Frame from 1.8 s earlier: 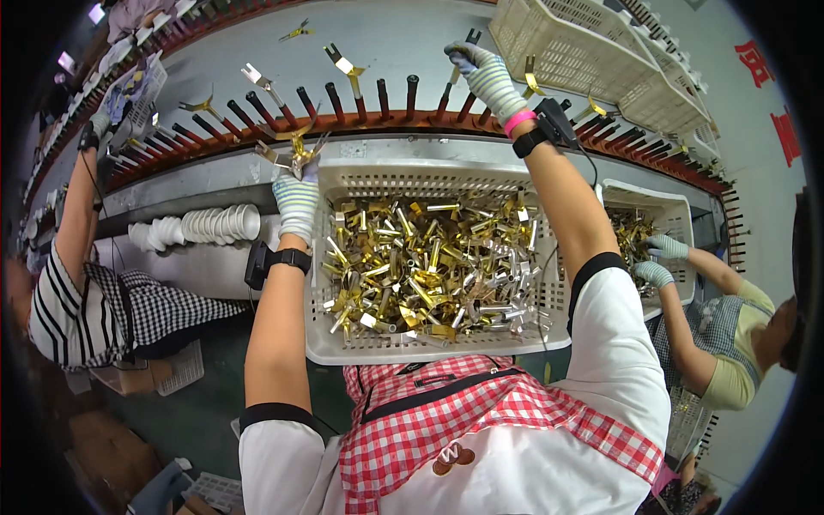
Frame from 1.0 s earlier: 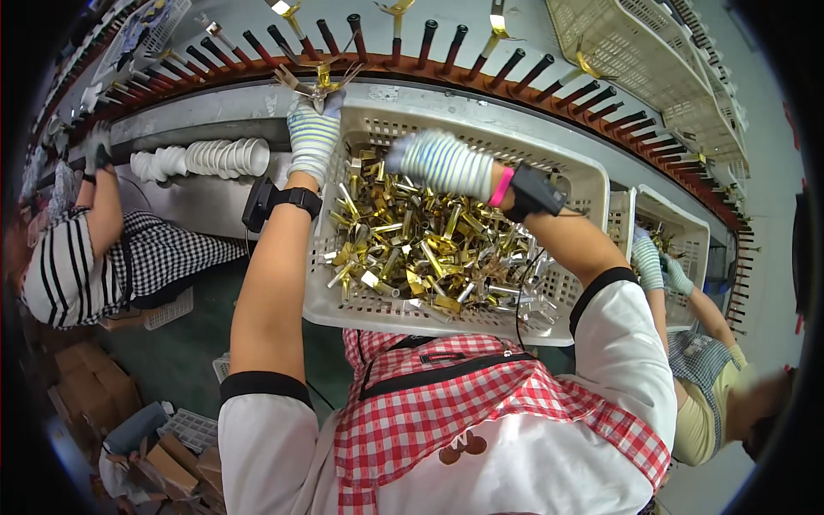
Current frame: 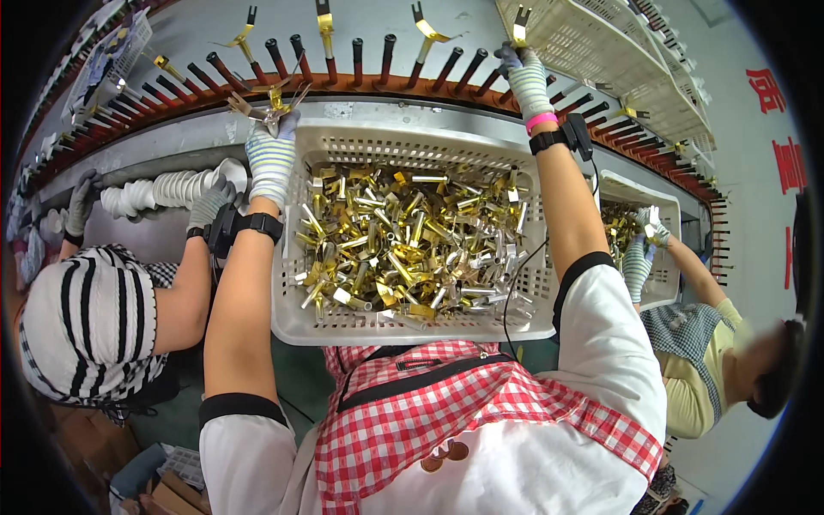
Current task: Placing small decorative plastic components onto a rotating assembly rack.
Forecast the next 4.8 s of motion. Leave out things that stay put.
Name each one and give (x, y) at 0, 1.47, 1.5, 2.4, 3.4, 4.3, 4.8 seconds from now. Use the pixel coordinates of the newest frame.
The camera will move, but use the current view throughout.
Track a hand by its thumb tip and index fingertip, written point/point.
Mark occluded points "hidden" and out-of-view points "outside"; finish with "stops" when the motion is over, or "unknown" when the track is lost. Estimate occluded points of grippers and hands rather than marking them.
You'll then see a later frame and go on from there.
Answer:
gold forked plastic piece: (520, 31) (329, 23) (329, 23) (329, 23) (329, 23) hidden hidden
gold forked plastic piece: hidden (608, 76) (611, 78) (239, 37) stops
gold forked plastic piece: hidden hidden hidden hidden hidden (558, 77) (494, 46)
silver forked plastic piece: hidden hidden hidden hidden hidden (544, 87) (485, 58)
right hand: (495, 50)/(495, 46) (578, 87)/(581, 78) (578, 85)/(580, 77) (462, 220)/(460, 211) (458, 221)/(447, 214) (535, 92)/(532, 81) (489, 64)/(494, 61)

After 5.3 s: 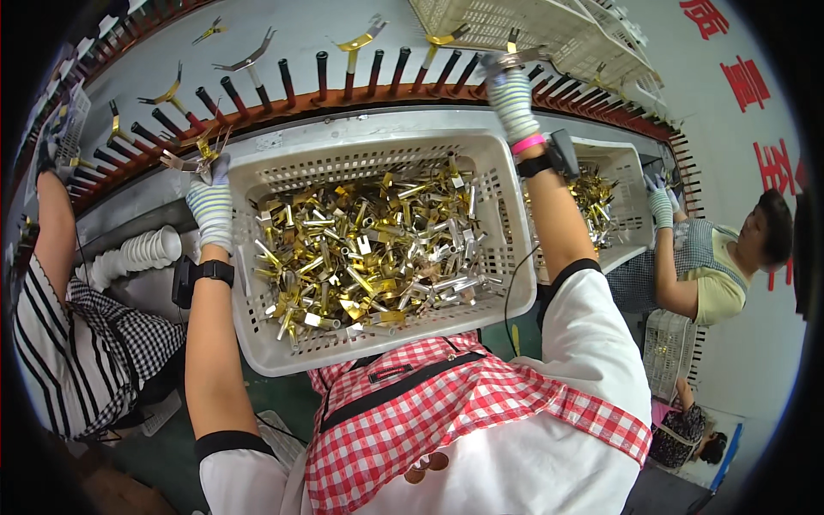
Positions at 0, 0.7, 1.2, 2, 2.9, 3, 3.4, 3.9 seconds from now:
silver forked plastic piece: (510, 59) (542, 55) (269, 55) stops
gold forked plastic piece: hidden hidden hidden hidden (448, 171) (444, 174) (429, 99) (454, 32)
right hand: (488, 65)/(488, 66) (521, 52)/(523, 61) (434, 139)/(425, 133) (438, 206)/(431, 193) (467, 194)/(462, 184) (462, 190)/(458, 182) (445, 111)/(436, 87) (430, 49)/(432, 49)

